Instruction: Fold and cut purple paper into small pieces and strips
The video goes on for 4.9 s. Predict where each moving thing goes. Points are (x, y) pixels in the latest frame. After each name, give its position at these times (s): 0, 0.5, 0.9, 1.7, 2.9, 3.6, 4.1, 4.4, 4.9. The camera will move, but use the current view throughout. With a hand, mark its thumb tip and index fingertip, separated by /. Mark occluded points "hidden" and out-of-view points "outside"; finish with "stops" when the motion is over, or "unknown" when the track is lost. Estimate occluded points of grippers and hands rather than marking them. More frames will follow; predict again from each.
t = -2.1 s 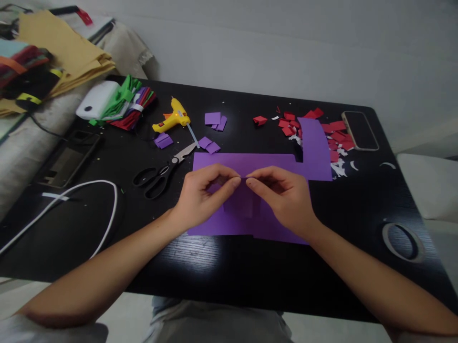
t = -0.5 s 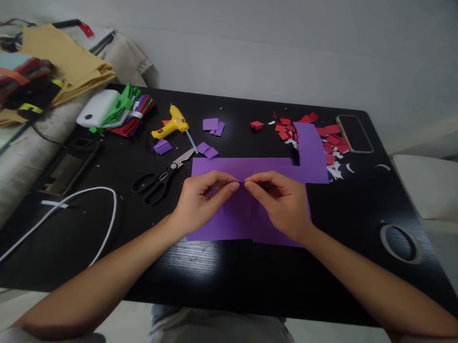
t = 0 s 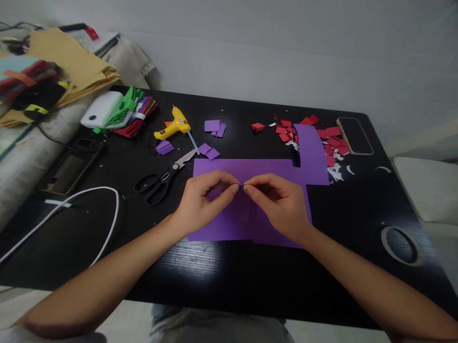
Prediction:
small folded purple paper piece: (240, 199) (241, 201) (243, 197) (244, 192) (237, 199) (237, 187) stops
left hand: (237, 188)/(238, 188) (238, 189)/(236, 191) (233, 184)/(231, 186) (234, 181)/(233, 187) (235, 189)/(234, 180) (231, 181)/(226, 175) (230, 182)/(226, 177) (230, 183)/(226, 181) (228, 184)/(230, 187)
right hand: (245, 189)/(244, 188) (245, 186)/(245, 187) (248, 179)/(248, 180) (253, 174)/(252, 177) (239, 193)/(238, 188) (247, 182)/(251, 176) (248, 182)/(251, 175) (246, 186)/(247, 178) (248, 192)/(243, 189)

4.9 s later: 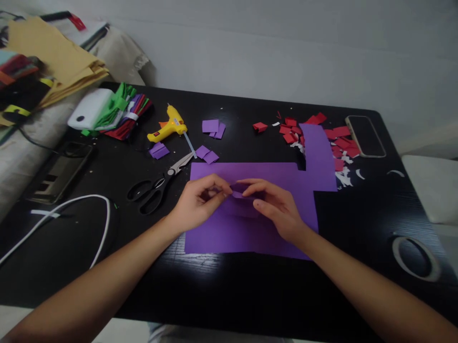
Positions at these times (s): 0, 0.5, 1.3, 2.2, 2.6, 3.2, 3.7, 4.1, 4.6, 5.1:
small folded purple paper piece: (240, 197) (240, 200) (240, 198) (239, 196) (240, 193) (243, 189) (247, 182) (247, 181) (245, 187) (243, 187)
left hand: (228, 192)/(230, 194) (227, 198)/(234, 201) (236, 197)/(235, 198) (234, 193)/(230, 197) (232, 189)/(226, 196) (231, 187)/(233, 186) (236, 194)/(233, 182) (238, 198)/(233, 190) (235, 191)/(225, 189) (235, 191)/(233, 186)
right hand: (249, 202)/(245, 197) (241, 199)/(242, 192) (241, 200)/(242, 194) (244, 194)/(246, 194) (258, 180)/(251, 183) (250, 187)/(252, 185) (248, 197)/(250, 183) (244, 200)/(246, 191) (250, 191)/(264, 185) (248, 196)/(252, 177)

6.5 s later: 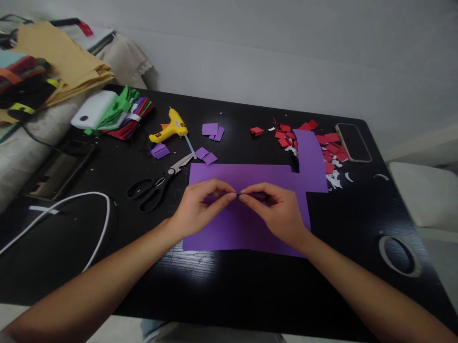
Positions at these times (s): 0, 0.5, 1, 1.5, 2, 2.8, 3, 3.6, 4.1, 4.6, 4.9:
small folded purple paper piece: (238, 195) (239, 191) (239, 193) (243, 196) (233, 204) (236, 188) (236, 189) (236, 193) (237, 191) (236, 190) (233, 192)
left hand: (234, 195)/(234, 194) (226, 185)/(225, 186) (229, 188)/(227, 189) (236, 198)/(233, 188) (234, 197)/(236, 188) (230, 192)/(229, 177) (230, 190)/(228, 178) (230, 193)/(226, 185) (229, 190)/(234, 185) (229, 199)/(233, 195) (237, 199)/(230, 184)
right hand: (239, 197)/(240, 194) (249, 187)/(251, 185) (249, 187)/(249, 189) (247, 188)/(247, 190) (238, 204)/(239, 190) (246, 188)/(250, 181) (245, 188)/(249, 177) (243, 194)/(252, 191) (247, 190)/(249, 189) (244, 191)/(253, 184) (243, 194)/(253, 185)

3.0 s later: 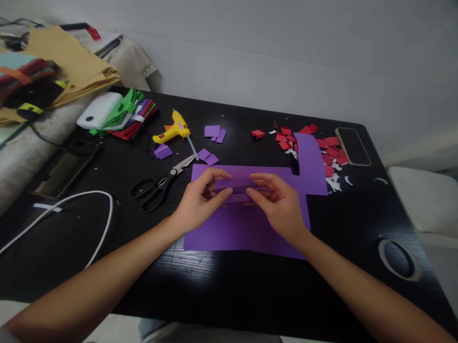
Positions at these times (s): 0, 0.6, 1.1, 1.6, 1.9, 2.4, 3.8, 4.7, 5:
left hand: (231, 191)/(229, 179) (231, 194)/(228, 186) (231, 191)/(235, 186) (230, 200)/(234, 196) (238, 199)/(231, 185) (236, 197)/(235, 192) (230, 192)/(226, 197) (227, 191)/(236, 184) (237, 204)/(235, 185)
right hand: (246, 190)/(250, 178) (244, 195)/(253, 193) (248, 192)/(250, 190) (245, 192)/(254, 186) (244, 195)/(254, 186) (243, 196)/(241, 197) (247, 190)/(249, 193) (250, 193)/(247, 182) (246, 203)/(249, 183)

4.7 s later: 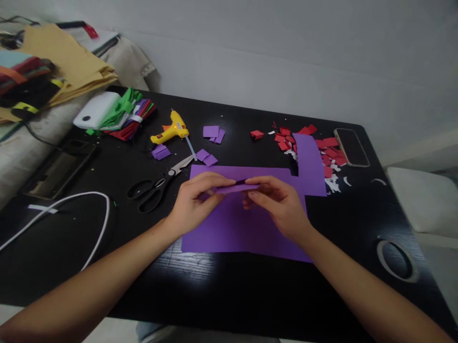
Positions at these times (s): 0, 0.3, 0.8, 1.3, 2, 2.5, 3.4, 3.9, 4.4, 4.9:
small folded purple paper piece: (235, 187) (235, 184) (236, 185) (237, 186) (235, 191) (236, 192) (235, 199) stops
left hand: (226, 192)/(235, 185) (236, 205)/(234, 186) (232, 197)/(228, 193) (235, 199)/(212, 179) (231, 193)/(226, 182) (231, 193)/(232, 177) (236, 202)/(242, 195) (236, 203)/(240, 198) (235, 201)/(235, 201) (233, 200)/(234, 203)
right hand: (248, 194)/(246, 184) (245, 204)/(247, 184) (245, 198)/(247, 193) (247, 192)/(262, 184) (243, 198)/(242, 177) (245, 196)/(243, 189) (240, 201)/(242, 194) (239, 200)/(241, 197) (242, 198)/(245, 196) (240, 198)/(240, 198)

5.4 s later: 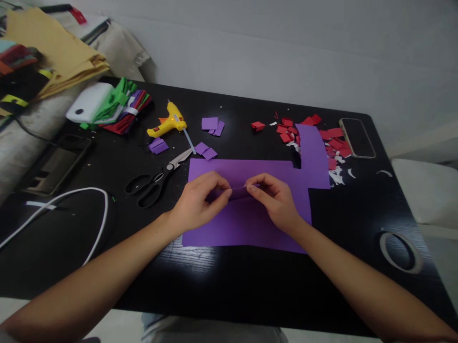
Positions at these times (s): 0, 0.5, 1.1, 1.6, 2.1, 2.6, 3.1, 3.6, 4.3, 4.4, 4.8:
small folded purple paper piece: (238, 191) (236, 188) (235, 195) (235, 196) (235, 197) (236, 181) (238, 170) (237, 179) (238, 189) (238, 189) (240, 176)
left hand: (228, 191)/(228, 194) (223, 185)/(222, 189) (233, 192)/(234, 194) (232, 194)/(232, 196) (233, 194)/(233, 196) (223, 178)/(220, 180) (229, 186)/(221, 178) (234, 192)/(228, 187) (227, 191)/(236, 191) (229, 195)/(237, 193) (238, 193)/(230, 181)
right hand: (247, 187)/(247, 188) (247, 185)/(249, 187) (240, 194)/(240, 194) (241, 195)/(241, 194) (240, 194)/(240, 197) (249, 181)/(249, 185) (251, 181)/(255, 178) (240, 193)/(246, 189) (247, 190)/(241, 190) (242, 192)/(241, 190) (239, 193)/(249, 183)

